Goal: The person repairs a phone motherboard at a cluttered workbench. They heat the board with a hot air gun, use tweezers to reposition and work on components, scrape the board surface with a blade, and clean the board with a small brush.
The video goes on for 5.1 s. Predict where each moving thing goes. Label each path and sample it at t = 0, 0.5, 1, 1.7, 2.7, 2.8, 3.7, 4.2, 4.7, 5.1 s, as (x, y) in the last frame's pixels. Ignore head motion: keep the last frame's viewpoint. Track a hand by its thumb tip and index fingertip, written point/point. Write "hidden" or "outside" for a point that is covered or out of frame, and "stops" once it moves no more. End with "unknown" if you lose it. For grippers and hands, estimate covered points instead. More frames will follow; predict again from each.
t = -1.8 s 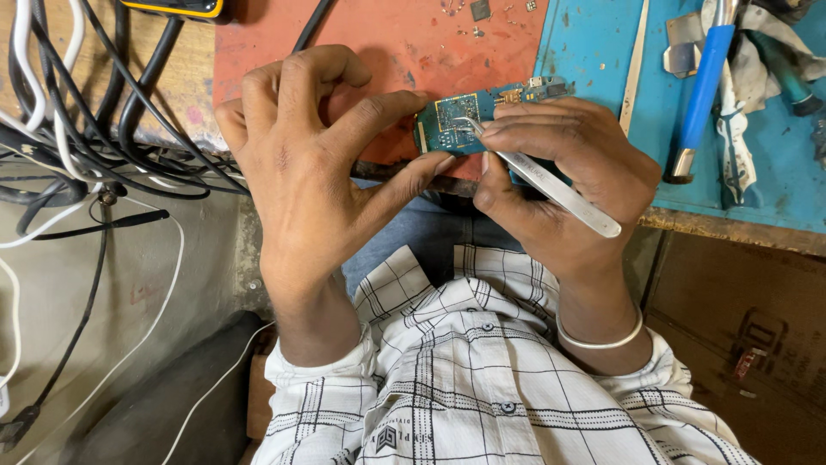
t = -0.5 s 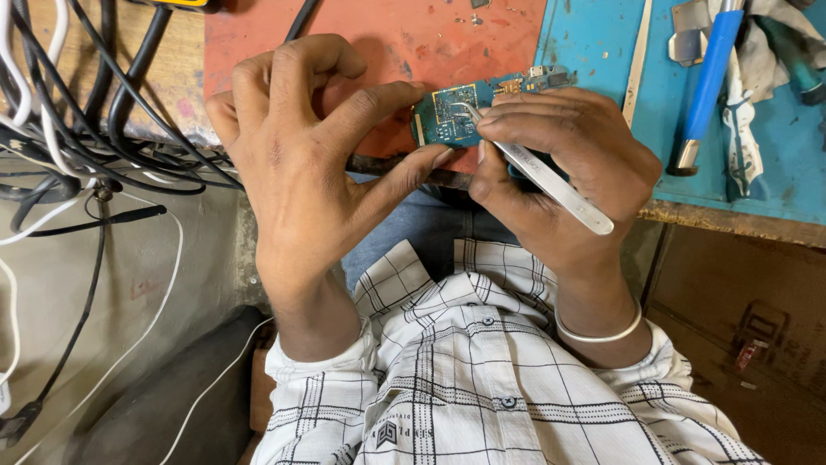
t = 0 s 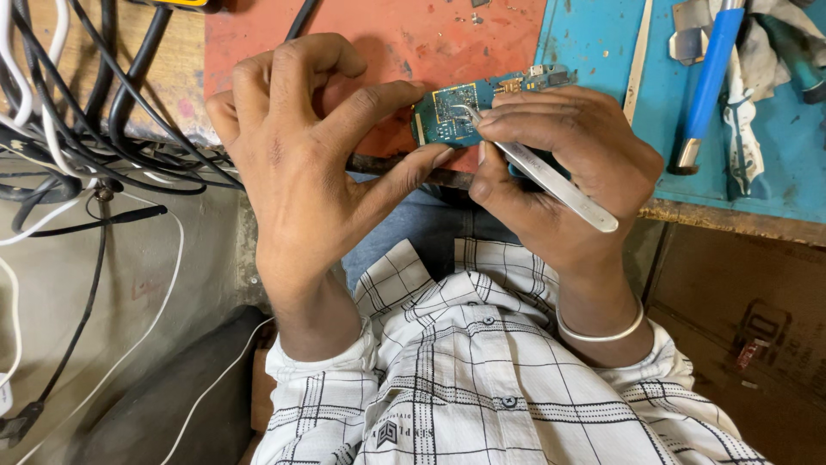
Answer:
teal phone circuit board: (485, 105) (482, 104) (487, 105) (480, 109) (477, 109) (461, 116) stops
curved metal tweezers: (545, 173) (542, 173) (548, 174) (552, 164) (554, 158) (549, 140) (559, 125) (556, 121) (563, 114) (566, 119)
right hand: (479, 140)/(492, 123) (478, 137)/(491, 123) (481, 141)/(494, 124) (481, 140)/(501, 121) (472, 138)/(496, 111) (480, 134)/(500, 105) (476, 123)/(496, 93) (475, 118)/(495, 91) stops

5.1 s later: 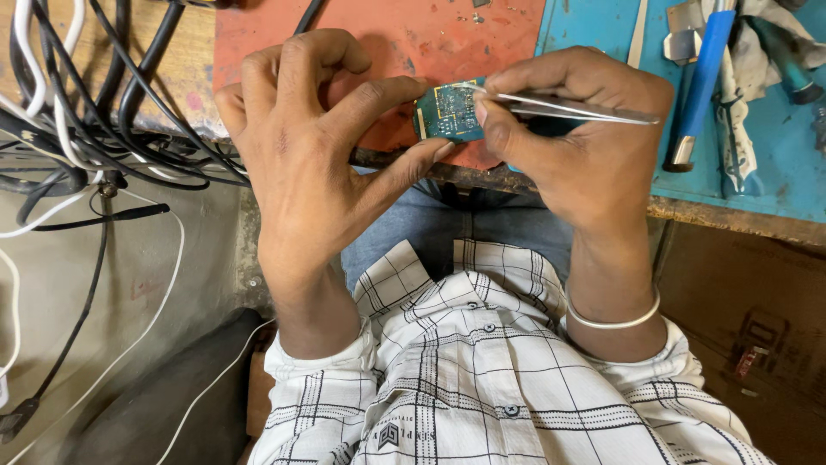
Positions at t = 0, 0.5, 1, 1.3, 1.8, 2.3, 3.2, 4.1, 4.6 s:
teal phone circuit board: (460, 108) (461, 108) (462, 108) (460, 110) (452, 108) (464, 87) (506, 41) (462, 26) (443, 46)
curved metal tweezers: (565, 108) (567, 104) (566, 105) (564, 100) (567, 95) (573, 104) (634, 64) (597, 55) (563, 92)
left hand: (440, 147)/(411, 96) (440, 145)/(409, 95) (445, 147)/(412, 94) (448, 145)/(408, 90) (432, 139)/(404, 78) (448, 134)/(408, 58) (481, 102)/outside (437, 86)/outside (417, 100)/(385, 3)
right hand: (481, 104)/(500, 83) (483, 93)/(499, 73) (484, 95)/(501, 78) (484, 99)/(501, 78) (484, 97)/(504, 75) (491, 110)/(502, 75) (535, 53)/outside (509, 49)/(527, 10) (484, 95)/(500, 49)

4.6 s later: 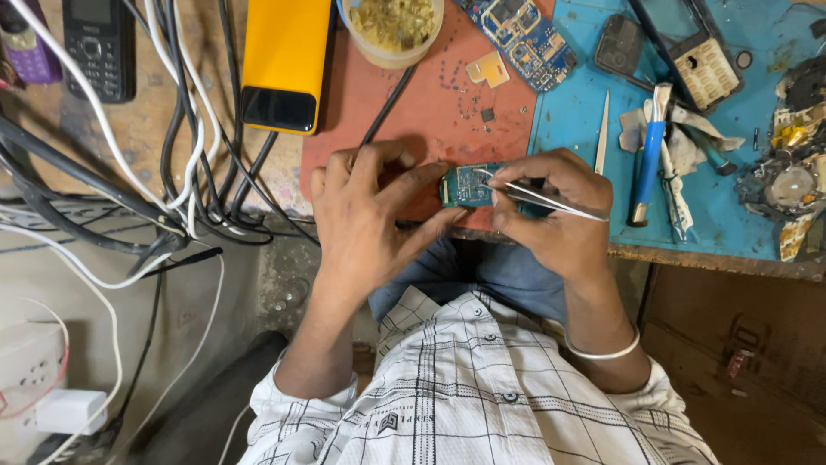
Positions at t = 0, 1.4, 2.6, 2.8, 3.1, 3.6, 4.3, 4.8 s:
teal phone circuit board: (474, 185) (476, 195) (478, 196) (478, 195) (480, 196) stops
curved metal tweezers: (547, 200) (547, 183) (545, 196) (546, 190) (549, 195) stops
left hand: (458, 213)/(440, 163) (465, 221)/(447, 181) stops

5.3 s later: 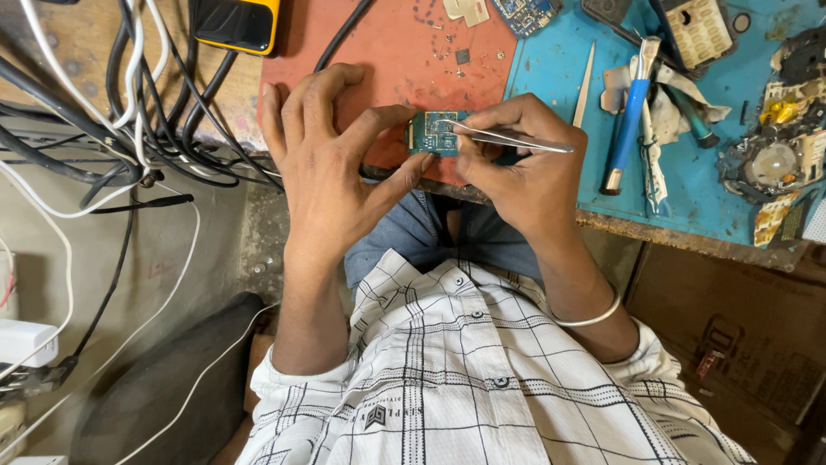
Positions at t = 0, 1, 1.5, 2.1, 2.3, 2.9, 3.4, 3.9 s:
right hand: (455, 139)/(471, 122) (459, 137)/(475, 120) (459, 137)/(475, 117) (458, 139)/(470, 124) (458, 130)/(475, 120) (451, 138)/(468, 126) (458, 140)/(472, 126) (476, 133)/(499, 120)

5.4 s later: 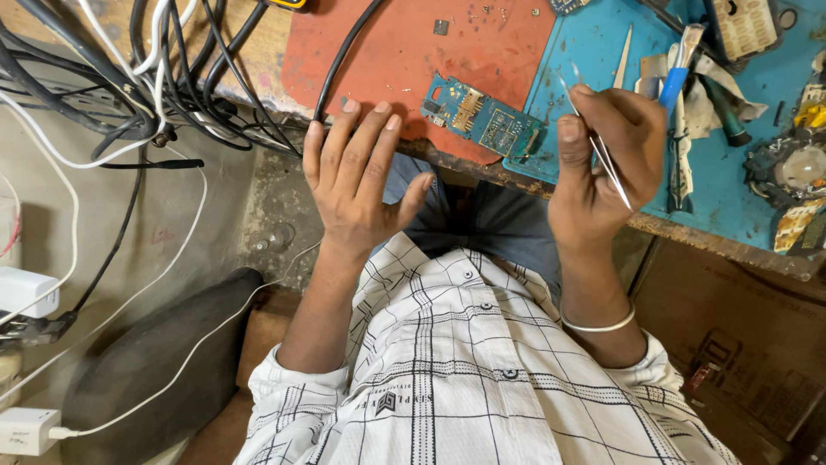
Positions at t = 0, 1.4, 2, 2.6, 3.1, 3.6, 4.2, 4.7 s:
teal phone circuit board: (481, 118) (470, 23) outside (701, 42) (469, 96) stops
curved metal tweezers: (596, 145) (526, 84) (591, 60) (770, 120) (537, 118) (595, 138) (560, 134) (566, 140)
left hand: (427, 169)/(391, 118) (378, 158)/(296, 104) (396, 163)/(333, 96) (605, 129)/outside (422, 121)/(402, 66) (450, 118)/(439, 61) (457, 114)/(433, 60) (464, 117)/(451, 63)
right hand: (565, 122)/(583, 96) (476, 48)/(511, 54) (557, 29)/(589, 29) (687, 95)/(746, 105) (484, 114)/(520, 101) (553, 113)/(565, 87) (517, 125)/(535, 95) (518, 123)/(528, 111)

